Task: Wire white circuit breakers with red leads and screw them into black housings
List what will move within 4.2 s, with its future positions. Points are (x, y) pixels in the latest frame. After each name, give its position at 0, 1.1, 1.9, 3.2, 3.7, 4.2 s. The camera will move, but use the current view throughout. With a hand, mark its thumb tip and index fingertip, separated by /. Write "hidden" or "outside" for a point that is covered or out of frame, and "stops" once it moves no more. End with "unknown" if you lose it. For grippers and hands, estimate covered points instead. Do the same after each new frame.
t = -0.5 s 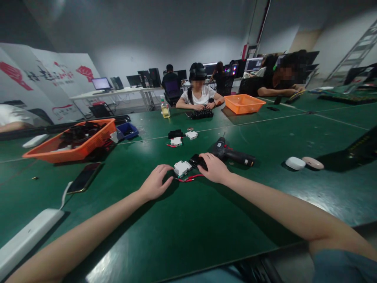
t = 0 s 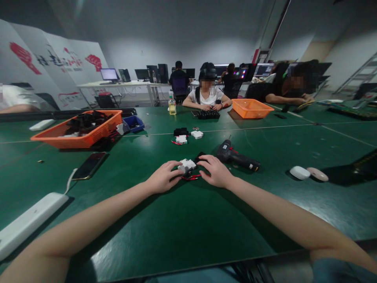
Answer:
white circuit breaker with orange switch: (187, 165) (187, 165) (187, 165) (186, 166) (194, 178) (194, 178)
short red lead: (186, 178) hidden (178, 167) (172, 161) (172, 161) (177, 170)
left hand: (180, 178)/(186, 174) (181, 181)/(186, 179) (174, 163)/(175, 167) (171, 156)/(168, 163) (171, 156)/(167, 167) (177, 166)/(173, 167)
right hand: (202, 171)/(197, 164) (198, 181)/(188, 175) (199, 180)/(191, 170) (196, 178)/(189, 167) (192, 188)/(191, 171) (195, 187)/(192, 168)

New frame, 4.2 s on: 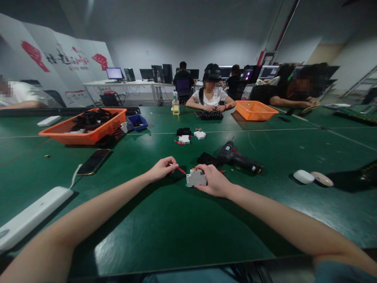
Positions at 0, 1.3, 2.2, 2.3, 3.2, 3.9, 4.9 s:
white circuit breaker with orange switch: (196, 178) (201, 169) (199, 172) (199, 173) (197, 176) stops
short red lead: (180, 170) (182, 170) (184, 172) (184, 172) (183, 178) stops
left hand: (180, 165)/(176, 167) (180, 172)/(180, 171) (181, 174)/(184, 173) (181, 175)/(184, 173) (182, 179)/(184, 177) (185, 181)/(187, 177) (185, 182)/(186, 178)
right hand: (197, 186)/(195, 168) (202, 175)/(203, 165) (200, 178)/(199, 167) (200, 178)/(199, 168) (198, 181)/(194, 171) (228, 159)/(225, 148) (230, 160)/(238, 158)

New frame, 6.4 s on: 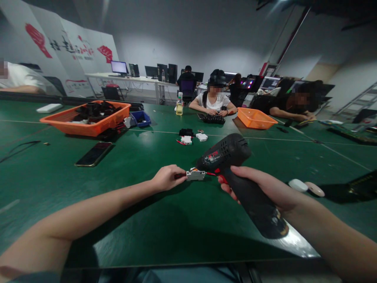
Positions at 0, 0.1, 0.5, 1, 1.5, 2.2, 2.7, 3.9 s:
black and red cordless screwdriver: (239, 175) (238, 174) (235, 175) (235, 177) (235, 176) (246, 166) (241, 157) (243, 162)
right hand: (225, 167)/(220, 180) (223, 167)/(219, 180) (223, 169)/(218, 182) (223, 169)/(218, 184) (221, 170)/(218, 184) (238, 161)/(228, 167) (237, 161)/(245, 160) (211, 178)/(210, 172)

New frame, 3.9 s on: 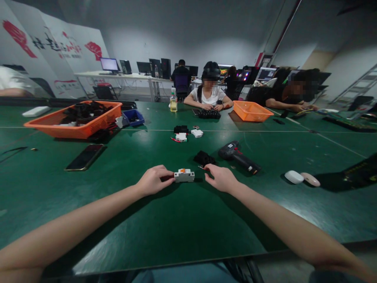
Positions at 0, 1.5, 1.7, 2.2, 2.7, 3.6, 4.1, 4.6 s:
white circuit breaker with orange switch: (184, 176) (186, 176) (187, 175) (186, 175) (186, 175) (186, 175) (177, 161) (185, 176)
short red lead: (204, 167) (220, 166) (217, 162) (213, 172) (213, 172) (217, 162) (211, 169) (202, 179)
left hand: (175, 179)/(176, 176) (176, 179)/(177, 176) (176, 179)/(177, 177) (176, 179)/(177, 177) (176, 179)/(177, 177) (176, 179)/(177, 176) (170, 167)/(170, 168) (175, 179)/(178, 176)
right hand: (206, 175)/(205, 169) (224, 154)/(222, 157) (219, 159)/(216, 163) (210, 174)/(208, 173) (209, 174)/(206, 173) (218, 158)/(214, 162) (209, 171)/(206, 169) (206, 180)/(202, 178)

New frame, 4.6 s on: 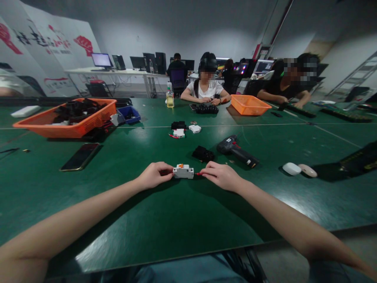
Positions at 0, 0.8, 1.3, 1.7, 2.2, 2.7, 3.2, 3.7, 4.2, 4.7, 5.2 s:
black and red cordless screwdriver: (235, 150) (235, 150) (235, 150) (235, 150) (235, 150) (235, 150) (235, 150) (235, 151) (238, 148) (256, 148) (245, 167)
right hand: (205, 175)/(201, 173) (203, 177)/(201, 175) (201, 175)/(198, 172) (206, 175)/(201, 168) (210, 174)/(211, 172) (210, 175)/(212, 175) (207, 177)/(208, 174) (233, 155)/(239, 149) (230, 148)/(237, 152) (248, 136)/(235, 152) (232, 159)/(226, 172)

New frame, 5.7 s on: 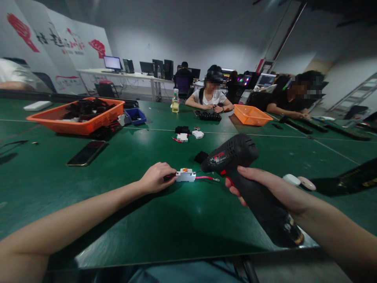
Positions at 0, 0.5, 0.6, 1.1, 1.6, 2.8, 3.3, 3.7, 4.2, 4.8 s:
black and red cordless screwdriver: (244, 175) (244, 175) (244, 175) (245, 175) (253, 165) (237, 164) (242, 165) stops
left hand: (177, 178)/(178, 176) (176, 178)/(178, 175) (176, 178)/(178, 175) (176, 178)/(177, 175) (176, 178)/(177, 175) (176, 178)/(177, 174) (176, 178)/(177, 174) (174, 177)/(175, 174) (174, 178)/(174, 173) (185, 177)/(190, 169)
right hand: (233, 167)/(227, 182) (233, 167)/(227, 183) (233, 167)/(227, 183) (233, 167)/(227, 183) (242, 158)/(233, 169) (223, 166)/(225, 161) (207, 179)/(206, 178) (205, 178)/(203, 178) (203, 179)/(202, 178) (209, 176)/(208, 172)

